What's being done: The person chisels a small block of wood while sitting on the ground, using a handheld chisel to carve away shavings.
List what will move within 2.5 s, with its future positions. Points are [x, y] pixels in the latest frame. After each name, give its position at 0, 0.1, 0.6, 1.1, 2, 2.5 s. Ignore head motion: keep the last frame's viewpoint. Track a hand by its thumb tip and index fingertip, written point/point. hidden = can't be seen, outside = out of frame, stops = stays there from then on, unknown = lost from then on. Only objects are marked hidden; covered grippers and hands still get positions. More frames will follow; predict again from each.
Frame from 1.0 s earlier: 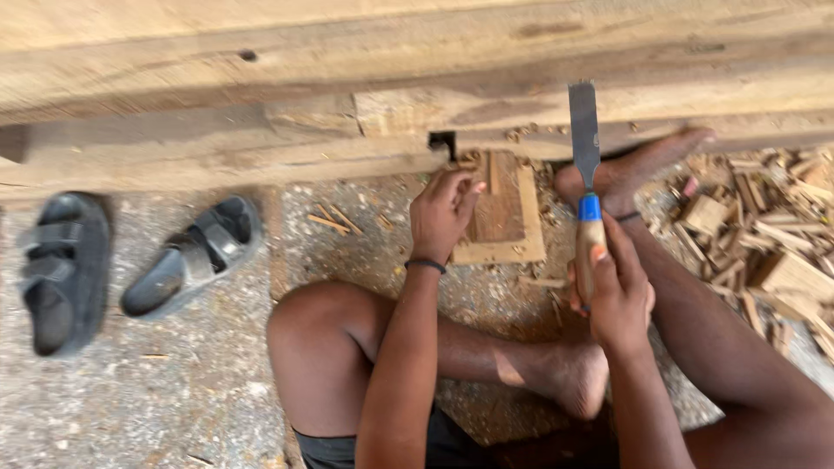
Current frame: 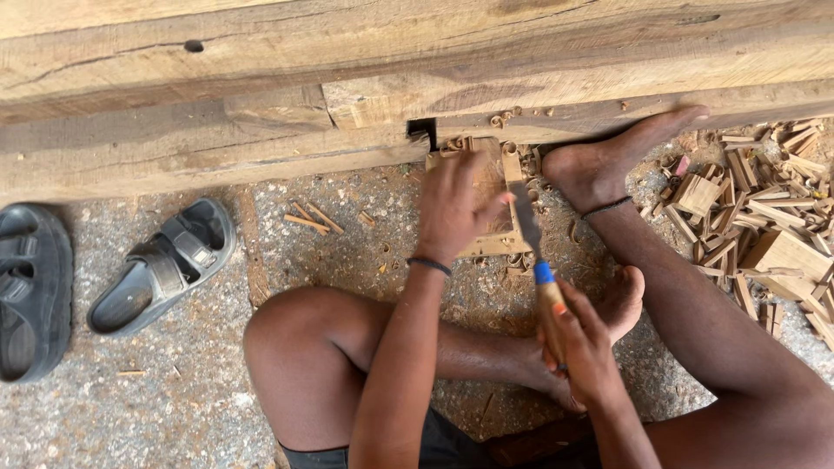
wooden-handled chisel with blue collar: [543, 272] [530, 276] [523, 278] [517, 274] [507, 267] [495, 236]
left hand: [512, 198]/[484, 151] [550, 225]/[537, 178] [582, 245]/[546, 246] [570, 233]/[542, 241] [567, 220]/[538, 227] [563, 195]/[526, 197]
right hand: [566, 306]/[558, 278] [553, 311]/[546, 282] [545, 306]/[535, 279] [539, 304]/[531, 279] [516, 299]/[512, 279] [497, 255]/[500, 232]

